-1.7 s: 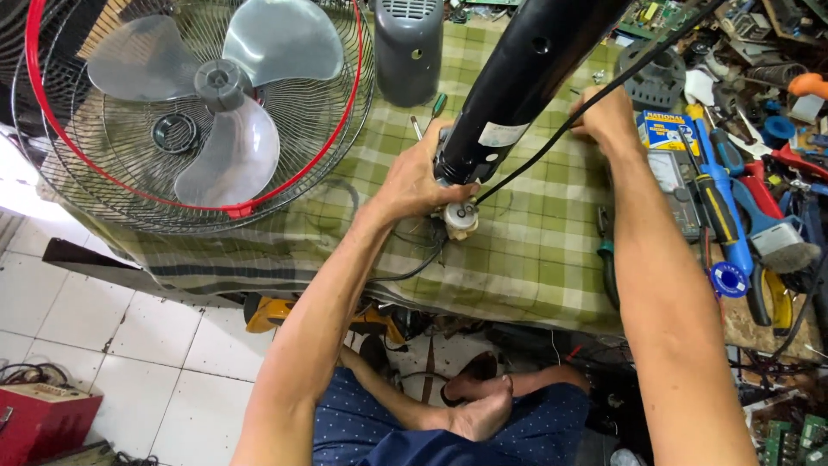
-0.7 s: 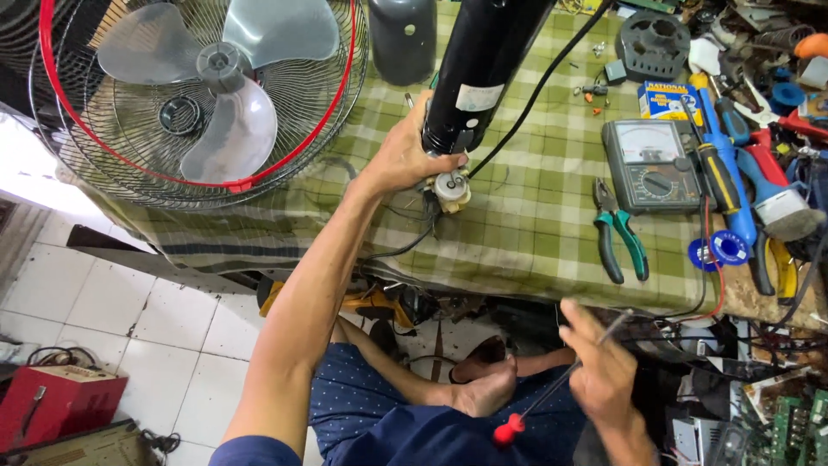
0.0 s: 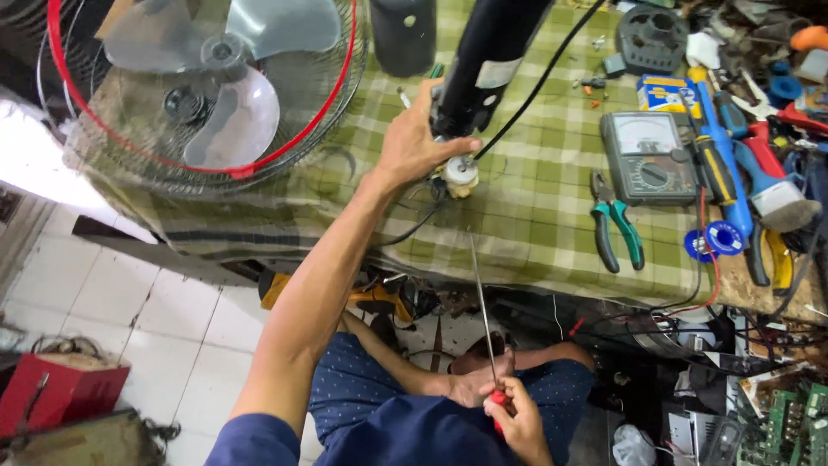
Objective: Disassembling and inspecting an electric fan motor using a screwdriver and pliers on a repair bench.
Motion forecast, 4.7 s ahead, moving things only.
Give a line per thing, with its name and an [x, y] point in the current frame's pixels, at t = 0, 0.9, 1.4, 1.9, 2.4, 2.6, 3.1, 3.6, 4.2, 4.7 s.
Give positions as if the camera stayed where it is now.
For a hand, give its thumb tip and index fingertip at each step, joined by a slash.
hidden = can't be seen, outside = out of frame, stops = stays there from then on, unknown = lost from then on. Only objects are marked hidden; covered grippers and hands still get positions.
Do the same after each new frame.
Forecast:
long red-handled screwdriver: [489, 347] [511, 323] [508, 315] [505, 307] [520, 319] [519, 319] [522, 315] [527, 318] [569, 311] [584, 311]
right hand: [488, 404]/[491, 384] [546, 420]/[552, 383] [545, 404]/[552, 371] [544, 402]/[550, 369] [573, 437]/[573, 389] [589, 433]/[567, 392] [570, 422]/[571, 378] [585, 430]/[574, 388] [646, 422]/[672, 403] [679, 425]/[676, 415]

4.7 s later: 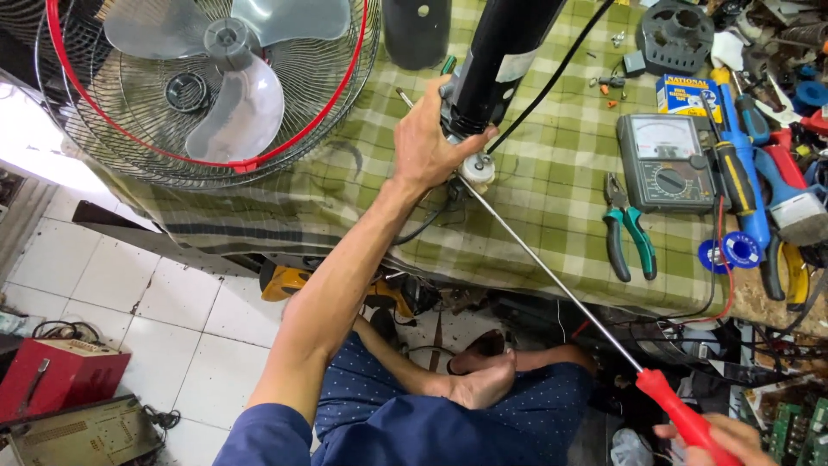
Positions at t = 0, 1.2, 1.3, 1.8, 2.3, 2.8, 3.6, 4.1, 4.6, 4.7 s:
long red-handled screwdriver: [593, 320] [582, 294] [583, 302] [598, 295] [595, 296] [589, 292] [604, 306] [593, 251] [566, 215] [566, 215]
black fan stand with motor: [493, 69] [505, 53] [508, 54] [510, 52] [510, 53] [507, 52] [507, 54] [495, 61] [498, 51] [494, 47]
left hand: [490, 129]/[451, 87] [501, 108]/[464, 66] [503, 108]/[465, 66] [504, 107]/[466, 68] [502, 107]/[465, 68] [501, 107]/[463, 67] [501, 107]/[464, 66] [497, 109]/[463, 65] [492, 113]/[467, 62] [490, 117]/[467, 64]
right hand: [686, 442]/[683, 430] [640, 387]/[669, 357] [634, 368]/[640, 354] [621, 326]/[634, 340] [595, 310]/[610, 309] [591, 297]/[598, 304] [597, 303]/[609, 311] [590, 263]/[593, 240] [477, 197]/[483, 188] [485, 201]/[495, 201]

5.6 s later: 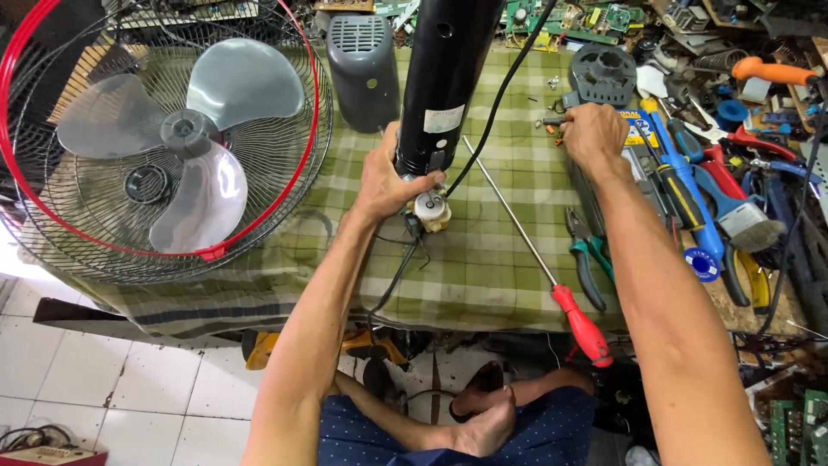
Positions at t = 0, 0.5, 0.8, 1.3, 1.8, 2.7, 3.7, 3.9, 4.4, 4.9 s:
long red-handled screwdriver: [534, 251] [534, 251] [533, 280] [512, 359] [503, 357] [507, 358] [505, 362] [509, 352] [521, 352] [533, 340]
black fan stand with motor: [436, 104] [425, 108] [396, 123] [376, 129] [375, 132] [378, 135] [381, 137] [385, 134] stops
left hand: [447, 176]/[419, 128] [437, 177]/[404, 129] [421, 192]/[407, 146] [420, 185]/[416, 159] [420, 185]/[416, 166] [418, 186]/[413, 169] [421, 188]/[415, 169] [424, 188]/[416, 164] [422, 189]/[414, 159] [422, 188]/[415, 157]
right hand: [569, 125]/[562, 124] [568, 305]/[578, 274] [579, 376]/[580, 338] outside/[560, 439] outside/[549, 434] outside/[559, 438] [569, 465]/[541, 429] [550, 461]/[555, 425] [583, 465]/[591, 431] [629, 450]/[610, 431]

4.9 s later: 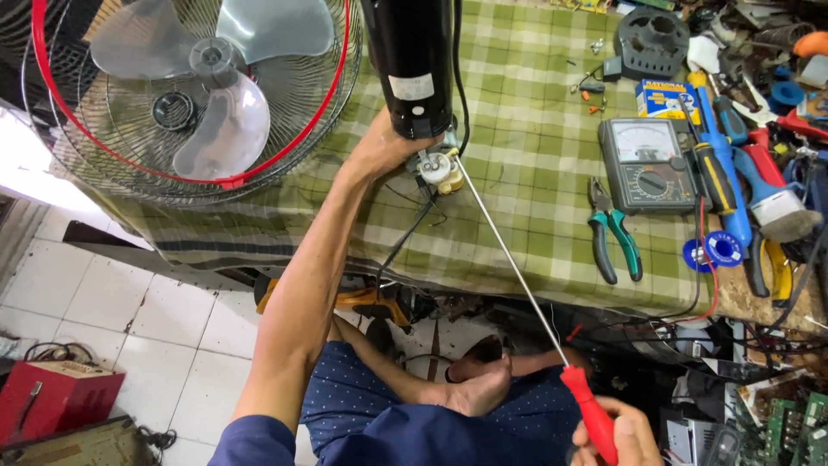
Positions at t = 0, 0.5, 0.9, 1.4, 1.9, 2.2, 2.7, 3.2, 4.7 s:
long red-handled screwdriver: [537, 311] [550, 313] [541, 313] [538, 315] [540, 315] [542, 314] [564, 315] [545, 218] [545, 218]
black fan stand with motor: [414, 75] [420, 79] [422, 74] [422, 75] [427, 75] [424, 74] [427, 77] [422, 72] [450, 70]
left hand: [444, 140]/[441, 109] [446, 141]/[443, 109] [448, 139]/[442, 107] [446, 141]/[443, 108] [447, 139]/[442, 103] [447, 139]/[441, 103] [447, 139]/[439, 98] [450, 143]/[432, 101] [466, 100]/[452, 85]
right hand: [619, 424]/[602, 406] [639, 424]/[626, 400] [589, 395]/[576, 373] [543, 362]/[552, 373] [547, 332]/[537, 351] [546, 322]/[533, 338] [558, 317]/[559, 319] [476, 172]/[478, 168] [456, 161]/[471, 168]

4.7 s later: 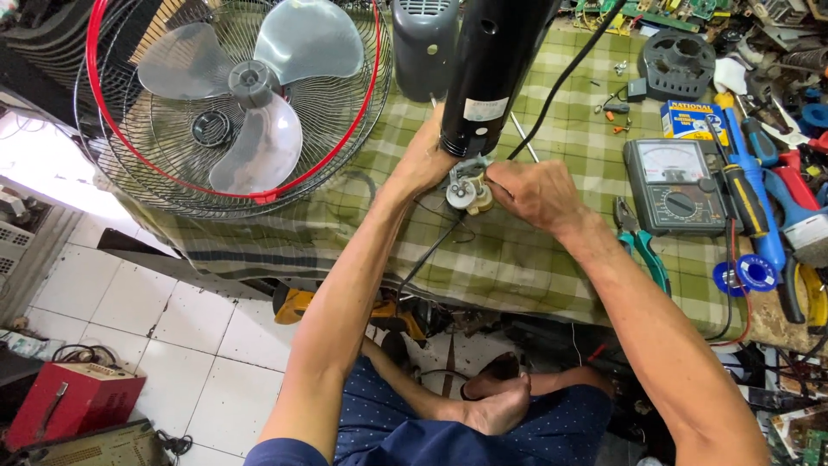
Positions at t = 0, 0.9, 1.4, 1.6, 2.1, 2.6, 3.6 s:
black fan stand with motor: [483, 91] [502, 92] [507, 91] [516, 89] [525, 91] [529, 93] [536, 91]
left hand: [498, 120]/[483, 105] [483, 141]/[467, 122] [484, 141]/[469, 122] stops
right hand: [485, 178]/[499, 185] [491, 185]/[496, 186] [491, 179]/[497, 190] [490, 185]/[497, 191] [496, 185]/[500, 192] [497, 183]/[499, 194] [511, 192]/[497, 180]

